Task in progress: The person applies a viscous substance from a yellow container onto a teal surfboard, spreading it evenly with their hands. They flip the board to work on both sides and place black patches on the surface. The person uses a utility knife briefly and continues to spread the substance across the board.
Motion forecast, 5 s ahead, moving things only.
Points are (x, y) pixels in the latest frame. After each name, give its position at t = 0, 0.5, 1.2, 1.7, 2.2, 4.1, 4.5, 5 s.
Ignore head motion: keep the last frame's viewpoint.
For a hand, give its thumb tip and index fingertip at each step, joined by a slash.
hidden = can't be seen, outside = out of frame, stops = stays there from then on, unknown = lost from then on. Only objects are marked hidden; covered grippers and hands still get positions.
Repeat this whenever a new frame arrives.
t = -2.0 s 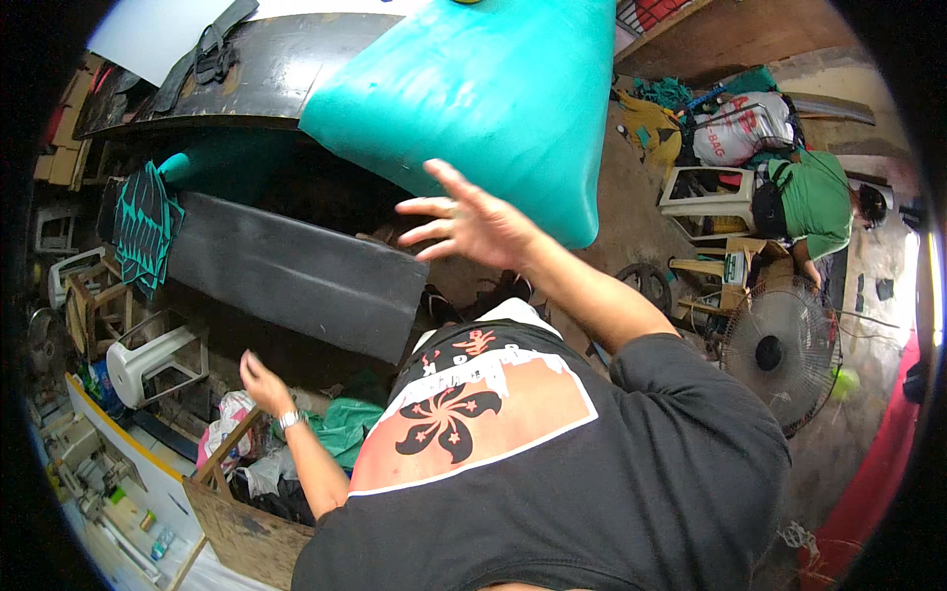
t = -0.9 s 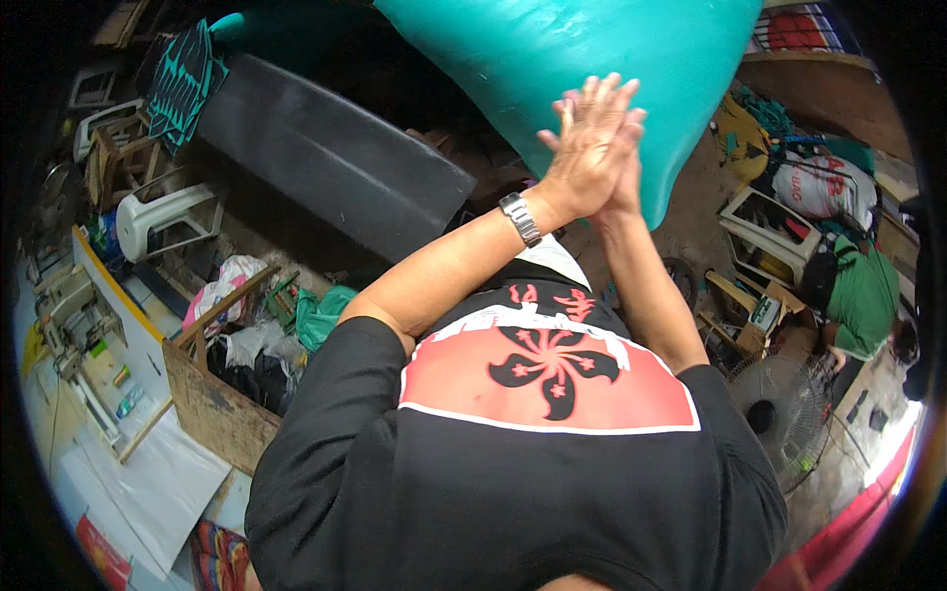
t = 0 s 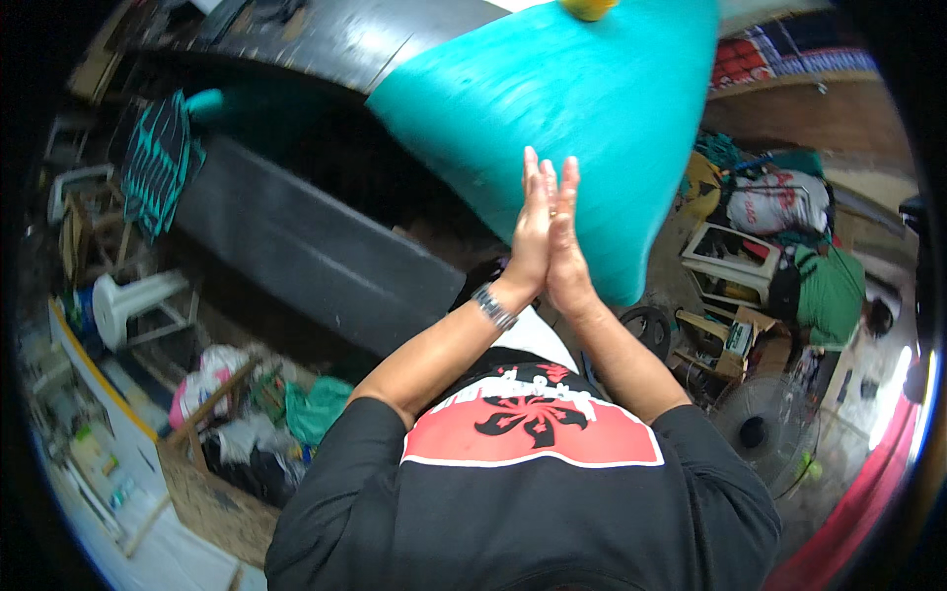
large teal sheet: (570, 111) (570, 111) (570, 111) (570, 111) (570, 111) hidden hidden (550, 190)
yellow glue jar: (589, 7) (589, 7) (589, 7) outside outside hidden hidden hidden
left hand: (547, 185)/(539, 152) (466, 208)/(464, 208) (396, 156)/(368, 163) (401, 184)/(404, 178) (421, 176)/(419, 164) unknown
right hand: (569, 215)/(572, 159) (714, 205)/(736, 213) (617, 53)/(676, 28) outside outside unknown

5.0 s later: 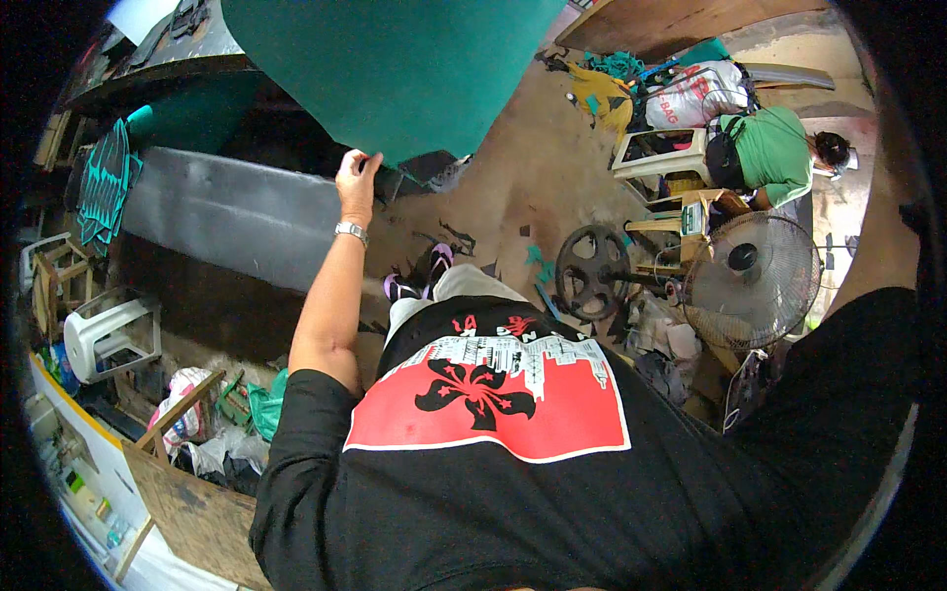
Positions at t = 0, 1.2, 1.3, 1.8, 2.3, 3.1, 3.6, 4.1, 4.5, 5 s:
large teal sheet: (392, 66) (377, 60) (386, 56) (393, 97) (402, 96) (424, 84) (422, 82) (407, 100) (423, 61) (393, 79)

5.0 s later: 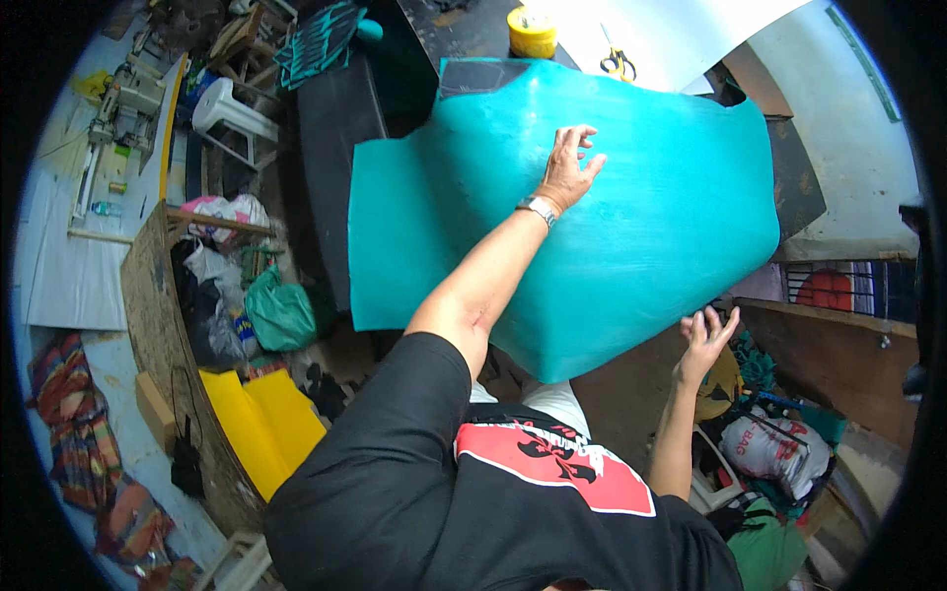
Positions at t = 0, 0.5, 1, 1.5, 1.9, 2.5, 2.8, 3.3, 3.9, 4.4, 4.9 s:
stack of black patches: outside outside outside outside outside outside outside outside outside (365, 7) (346, 157)
left hand: (604, 159)/(595, 130) (340, 297)/(343, 297) (307, 395)/(305, 387) (260, 301)/(261, 290) (268, 215)/(274, 206) (372, 19)/(374, 11) outside outside outside (361, 14)/outside (341, 126)/(357, 93)
right hand: (698, 313)/(735, 304) (538, 326)/(572, 284) (420, 320)/(425, 265) (359, 299)/(371, 256) (384, 316)/(407, 280) (388, 269)/(424, 249) (343, 277)/(381, 269) (343, 266)/(378, 261) (340, 260)/(374, 254) (341, 247)/(376, 241) (433, 392)/(469, 395)

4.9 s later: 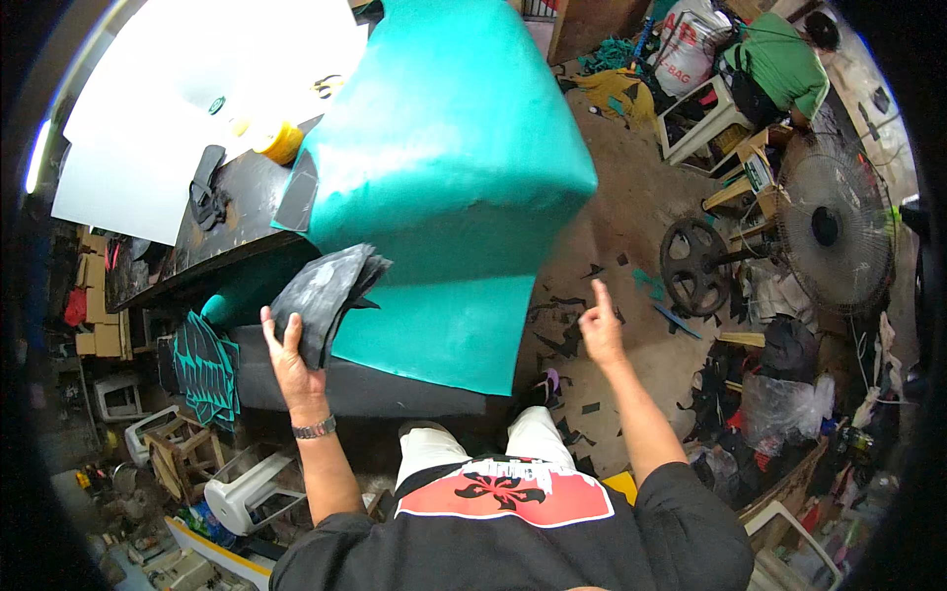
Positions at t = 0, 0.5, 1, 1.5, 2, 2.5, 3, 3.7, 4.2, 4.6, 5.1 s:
stack of black patches: (329, 295) (530, 231) (432, 120) (429, 149) (430, 143) (426, 157) (431, 133) (428, 155) (426, 165) (421, 102) (421, 102)
single black patch: hidden hidden hidden hidden hidden hidden hidden (404, 46) outside outside (448, 3)
left hand: (295, 315)/(269, 300) (483, 229)/(464, 213) (398, 139)/(394, 135) (411, 173)/(398, 164) (429, 192)/(417, 170) (390, 180)/(384, 186) (402, 160)/(397, 157) (422, 178)/(378, 180) (413, 184)/(395, 184) (390, 115)/(371, 122) (451, 7)/(448, 8)
right hand: (588, 323)/(597, 284) (654, 387)/(683, 346) (657, 325)/(671, 278) (614, 188)/(601, 143) (599, 129)/(573, 94) (588, 78)/(561, 49) (492, 81)/(454, 50) (424, 39)/(381, 17) outside outside outside

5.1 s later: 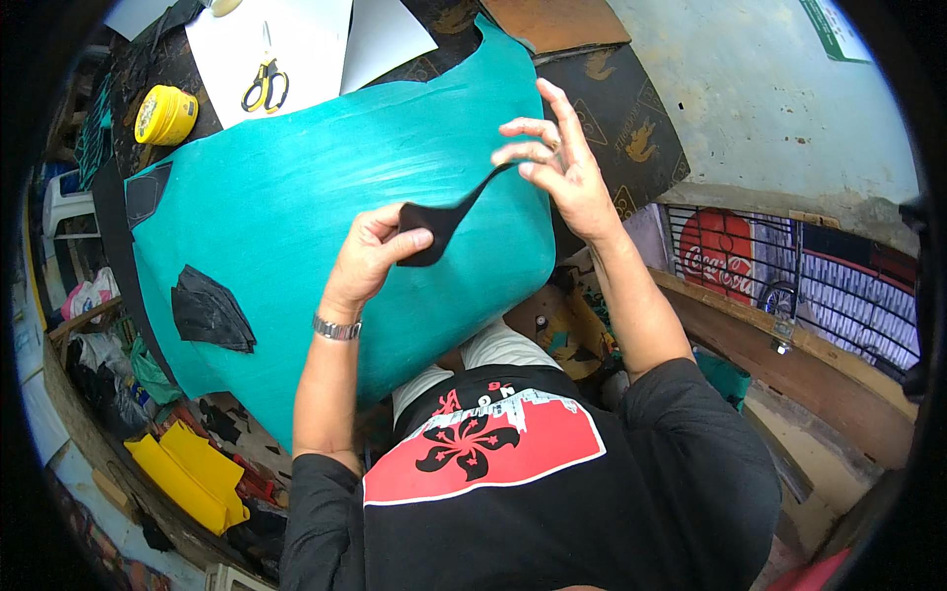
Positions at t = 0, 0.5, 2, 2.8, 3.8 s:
yellow jar lid: (151, 114) (151, 114) (151, 114) (151, 114) (125, 123)
single black patch: (441, 225) (472, 183) (595, 117) (589, 113) (577, 155)
left hand: (426, 238)/(438, 223) (479, 161)/(465, 166) (503, 173)/(488, 148) (273, 143)/(231, 138) (163, 112)/(128, 124)
right hand: (521, 174)/(537, 80) (487, 96)/(456, 33) (610, 142)/(611, 95) (596, 132)/(610, 74) (595, 157)/(614, 113)

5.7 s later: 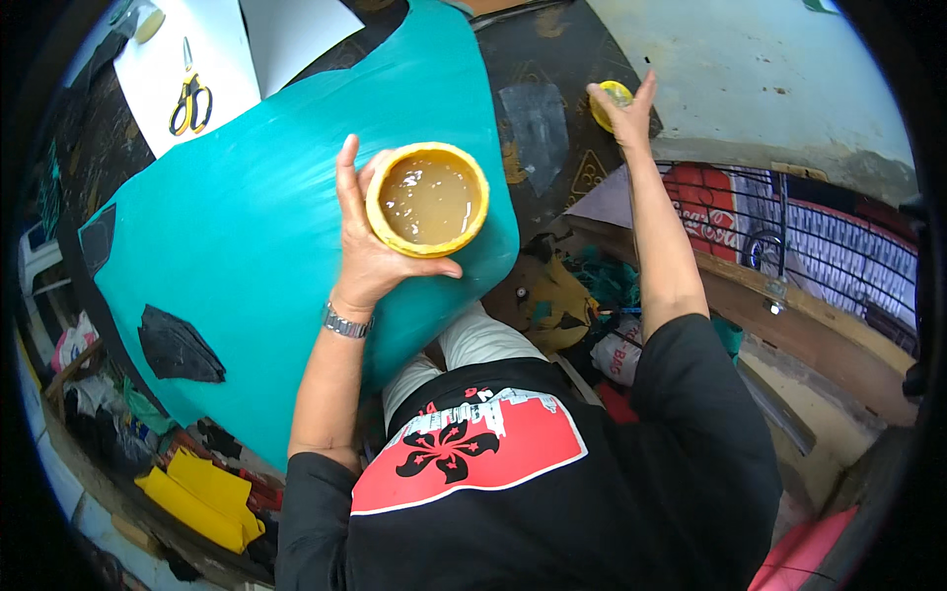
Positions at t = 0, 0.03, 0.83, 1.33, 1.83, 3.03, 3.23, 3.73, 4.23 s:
yellow glue jar: (428, 201) (429, 200) (420, 186) (395, 191) (384, 212) (283, 249) (284, 249) (290, 232) (298, 219)
yellow jar lid: (610, 105) (612, 104) (588, 55) stops
left hand: (465, 276)/(351, 137) (465, 275)/(349, 136) (459, 251)/(345, 135) (439, 240)/(321, 146) (422, 248)/(331, 174) (339, 268)/(224, 240) (338, 268)/(227, 237) (336, 255)/(239, 212) (344, 245)/(243, 198)
right hand: (603, 80)/(660, 69) (602, 79)/(658, 68) (580, 93)/(575, 61) (506, 178)/(455, 135) (443, 220)/(430, 215) (337, 111)/(378, 66) (360, 100)/(389, 71) (387, 212)/(340, 204) (390, 214)/(352, 202)

